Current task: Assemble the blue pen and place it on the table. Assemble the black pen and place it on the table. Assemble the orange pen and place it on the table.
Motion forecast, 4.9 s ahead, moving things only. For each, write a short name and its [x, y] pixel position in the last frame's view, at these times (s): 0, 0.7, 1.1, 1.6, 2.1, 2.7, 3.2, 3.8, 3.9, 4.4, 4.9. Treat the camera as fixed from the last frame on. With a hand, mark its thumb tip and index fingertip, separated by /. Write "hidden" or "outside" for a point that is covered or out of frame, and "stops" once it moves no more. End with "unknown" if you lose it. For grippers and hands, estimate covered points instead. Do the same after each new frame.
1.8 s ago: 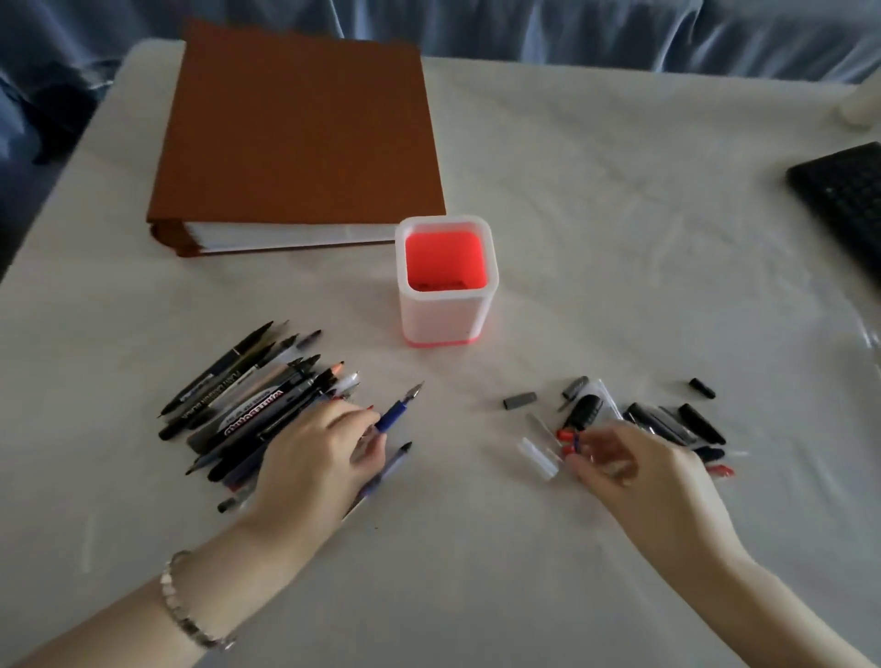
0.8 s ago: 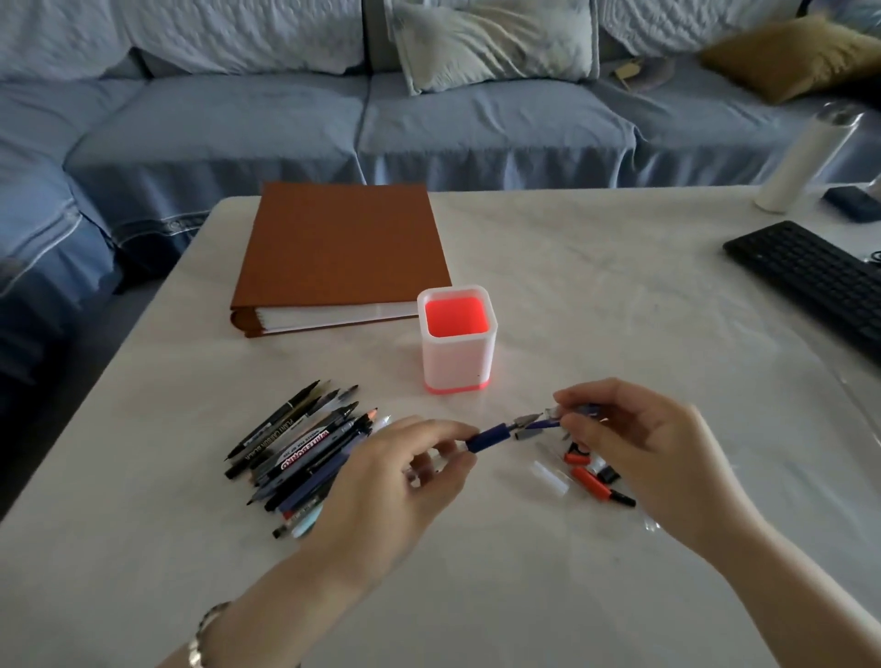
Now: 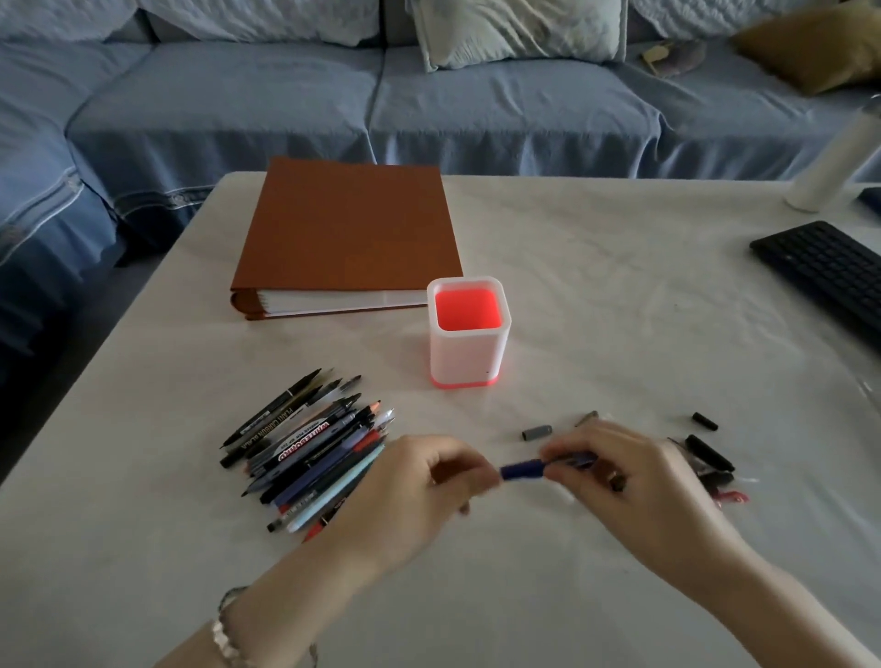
blue pen with clear barrel: [501, 474] [465, 421] [457, 440] stops
blue pen cap: [571, 461] [512, 448] [508, 479] stops
black pen with gray grip: hidden [410, 453] [420, 462] [455, 468] [469, 479] [479, 505] [489, 478] [491, 423] stops
frosted clear pen cap: hidden hidden [569, 494] [552, 441] [542, 454] hidden hidden [543, 463] stops
orange and black marker pen: [330, 512] [330, 512] [330, 512] [330, 512] [330, 512] [330, 512] [379, 467] [374, 476] [375, 477] [363, 425] [396, 422]
orange marker cap: hidden hidden hidden hidden hidden hidden hidden [597, 487] [598, 489] [590, 485] [528, 457]
short gray cap: [537, 432] [537, 432] [537, 432] [537, 432] [537, 432] [537, 432] [537, 432] [558, 399] [566, 393] [596, 376] [596, 376]
left hand: [492, 471]/[500, 482] [414, 457]/[410, 465] [421, 473]/[424, 464] [468, 476]/[479, 455] [478, 491]/[498, 482] [483, 510]/[485, 511] [376, 510]/[376, 482] [376, 497]/[360, 487] [383, 478]/[365, 466] [384, 424]/[370, 428] [386, 403]/[385, 394]
right hand: [537, 466]/[535, 464] [531, 465]/[539, 455] [550, 506]/[563, 492] [557, 426]/[535, 437] [547, 435]/[524, 449] [524, 504]/[507, 492] [534, 495]/[531, 493] [585, 451]/[574, 443] [585, 452]/[569, 451] [570, 438]/[564, 438] [509, 462]/[497, 455]

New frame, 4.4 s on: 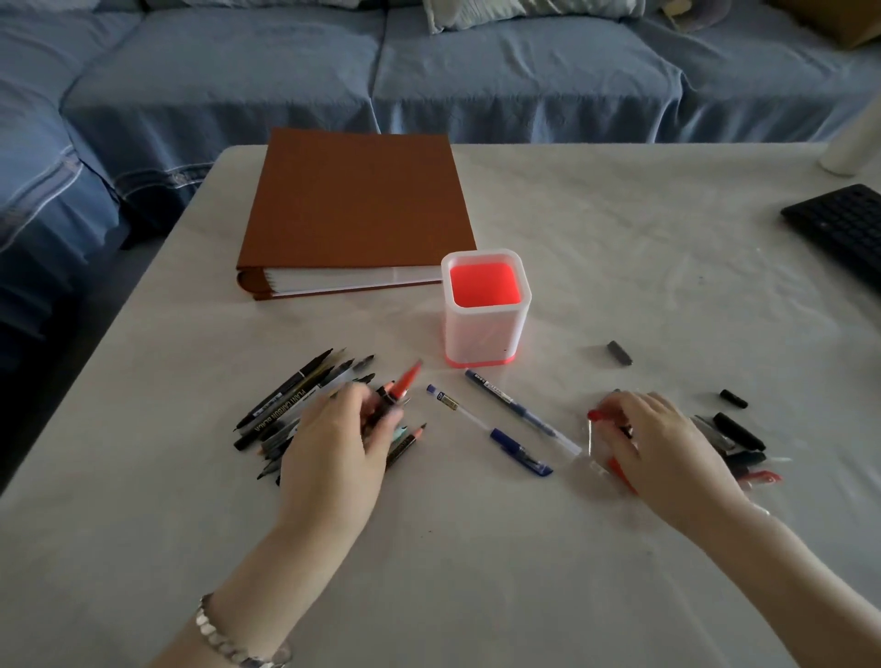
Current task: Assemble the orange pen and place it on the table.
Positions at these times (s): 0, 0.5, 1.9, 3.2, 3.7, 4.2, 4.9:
orange and black marker pen: [379, 406] [415, 403] [475, 441] [452, 476] [468, 513] [497, 524] [489, 442]
orange marker cap: [615, 466] [560, 438] [558, 474] [564, 415] [545, 499] [534, 527] [539, 474]
left hand: [401, 406]/[387, 410] [403, 384]/[403, 374] [477, 434]/[468, 429] [464, 481]/[474, 463] [505, 529]/[500, 475] [487, 523]/[496, 531] [385, 514]/[380, 478]
right hand: [594, 418]/[588, 417] [534, 444]/[522, 437] [529, 473]/[519, 490] [564, 403]/[554, 380] [505, 492]/[495, 503] [490, 526]/[477, 506] [530, 459]/[530, 468]

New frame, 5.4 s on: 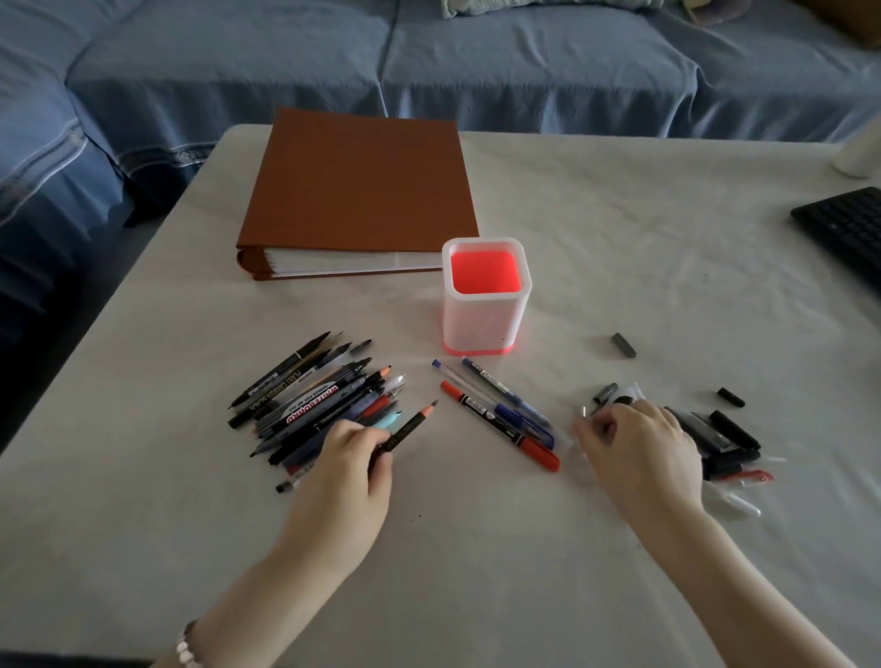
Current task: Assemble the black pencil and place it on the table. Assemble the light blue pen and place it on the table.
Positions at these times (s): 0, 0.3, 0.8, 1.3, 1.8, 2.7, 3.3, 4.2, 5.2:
black pencil: [392, 441] [410, 443] [434, 459] [443, 486] [441, 485] [482, 456] stops
small clear pencil cap: [584, 416] [579, 402] [526, 425] [501, 472] [510, 481] [522, 494] stops
light blue pen: [345, 452] [345, 452] [345, 452] [345, 452] [345, 452] [454, 444] [487, 460] [502, 456] [511, 468]
clear pen cap with long clip: [681, 486] [681, 486] [681, 486] [681, 486] [681, 486] [686, 483] [614, 403] [637, 424] [694, 468]
left hand: [386, 449]/[389, 433] [416, 451]/[429, 446] [441, 464]/[468, 468] [470, 499]/[473, 457] [427, 488]/[412, 472] [439, 450]/[442, 452] [482, 470]/[485, 460] [497, 462]/[501, 462] [497, 470]/[500, 472]
right hand: [582, 411]/[589, 422] [575, 400]/[577, 408] [530, 423]/[516, 420] [489, 472]/[472, 467] [488, 494]/[475, 485] [682, 450]/[689, 466] [602, 391]/[591, 385] [617, 419]/[603, 423] [668, 467]/[672, 464]

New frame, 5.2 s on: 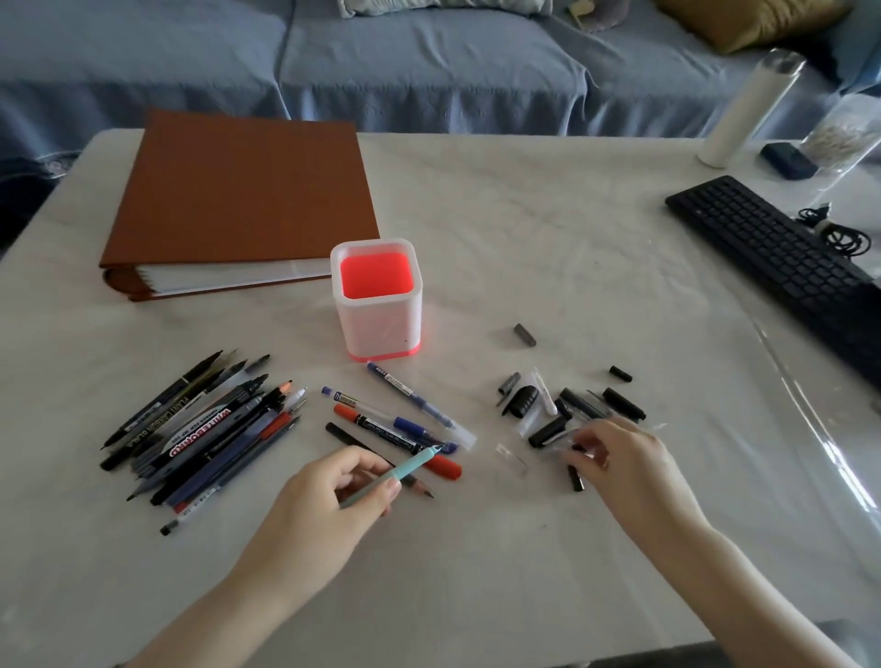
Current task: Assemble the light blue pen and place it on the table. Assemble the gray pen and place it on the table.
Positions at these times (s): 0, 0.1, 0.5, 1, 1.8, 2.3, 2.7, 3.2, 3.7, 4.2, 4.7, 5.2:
light blue pen: [394, 475] [392, 475] [381, 468] [366, 468] [353, 477] [374, 492] [415, 415] [401, 406] stops
clear pen cap with white clip: [544, 393] [544, 393] [546, 383] [480, 413] [459, 429] [425, 471] [457, 438] stops
slim gray pen: [248, 460] [248, 460] [248, 460] [248, 460] [248, 460] [248, 460] [267, 440] [294, 453] [338, 450] [348, 457] [359, 449] [364, 459]
small transparent cap: [511, 459] [511, 459] [511, 459] [511, 459] [511, 459] [511, 459] [511, 459] [511, 459] [511, 459] [490, 422] [459, 412] [466, 395]
left hand: [396, 476]/[398, 478] [393, 476]/[395, 477] [386, 469]/[388, 469] [383, 474]/[386, 466] [380, 484]/[386, 471] [387, 490]/[389, 500] [247, 493]/[253, 474] [281, 508]/[283, 483] [332, 464]/[339, 453] [348, 468]/[357, 462] [357, 468]/[370, 458] [370, 475]/[380, 461]
right hand: [566, 448]/[570, 444] [553, 416]/[556, 416] [548, 384]/[547, 381] [489, 407]/[460, 418] [469, 416]/[444, 428] [418, 484]/[386, 471] [455, 442]/[452, 443] [516, 429]/[518, 405] [534, 455]/[537, 441] [481, 421]/[478, 419] [454, 426]/[451, 401] [470, 394]/[471, 375]

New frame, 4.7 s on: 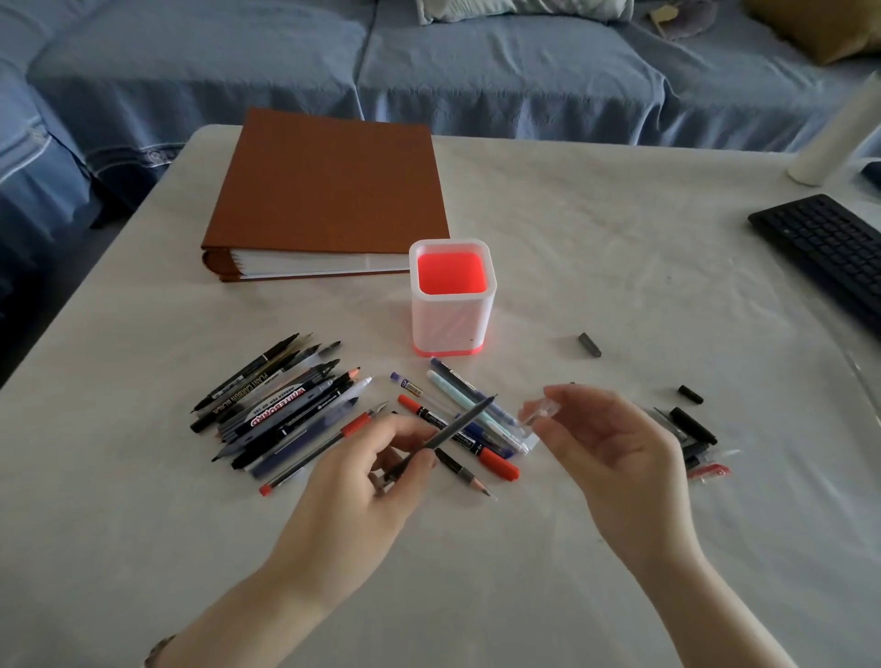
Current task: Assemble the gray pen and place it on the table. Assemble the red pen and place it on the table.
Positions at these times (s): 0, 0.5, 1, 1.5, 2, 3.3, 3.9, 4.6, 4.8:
slim gray pen: [440, 437] [447, 446] [454, 449] [453, 453] [442, 482] [472, 394] [472, 394] hidden hidden
small transparent cap: [541, 412] [543, 396] [526, 406] [516, 416] [498, 472] hidden hidden hidden hidden
red pen: [324, 449] [324, 449] [324, 449] [324, 449] [324, 449] [453, 444] [458, 449] [448, 468] [451, 471]
clear cap with red clip: [708, 472] [708, 472] [708, 472] [708, 472] [708, 472] [719, 481] [630, 434] [536, 444] [516, 451]
left hand: [431, 456]/[448, 446] [444, 464]/[457, 450] [446, 466]/[470, 449] [450, 466]/[467, 448] [444, 484]/[454, 479] [440, 452]/[455, 432] [447, 459]/[474, 443] [446, 481]/[477, 466] [463, 487]/[476, 457]
right hand: [534, 425]/[534, 400] [548, 396]/[549, 378] [534, 406]/[533, 395] [521, 421]/[523, 413] [485, 476]/[488, 460] [696, 501]/[686, 479] [621, 427]/[622, 413] [542, 410]/[524, 419] [519, 424]/[506, 429]

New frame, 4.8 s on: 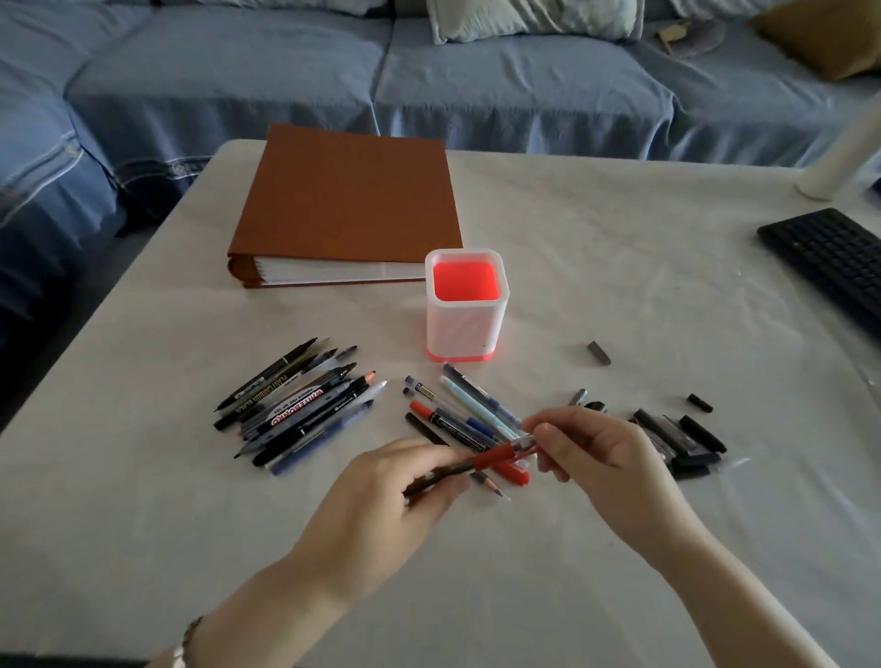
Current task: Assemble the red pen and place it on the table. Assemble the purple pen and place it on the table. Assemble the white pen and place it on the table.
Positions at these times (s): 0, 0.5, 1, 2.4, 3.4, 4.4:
red pen: [467, 466] [449, 499] [488, 403] [480, 397] stops
clear cap with red clip: [530, 445] [488, 497] [536, 433] hidden hidden hidden
purple pen: [321, 438] [321, 438] [349, 420] [440, 446] [462, 451] [481, 391]
frosted white pen cap: [597, 437] [597, 437] hidden [554, 424] [508, 434] [533, 427]
white pen: [340, 417] [340, 417] [340, 417] [340, 417] [340, 417] [371, 421]
left hand: [477, 483]/[490, 455] [446, 495]/[454, 497] [329, 480]/[334, 446] [430, 454]/[446, 454] [467, 457]/[478, 458] [345, 462]/[349, 444]
right hand: [531, 425]/[518, 428] [475, 503]/[460, 496] [528, 441]/[525, 431] [538, 438]/[540, 403] [525, 410]/[506, 420] [517, 438]/[521, 423]

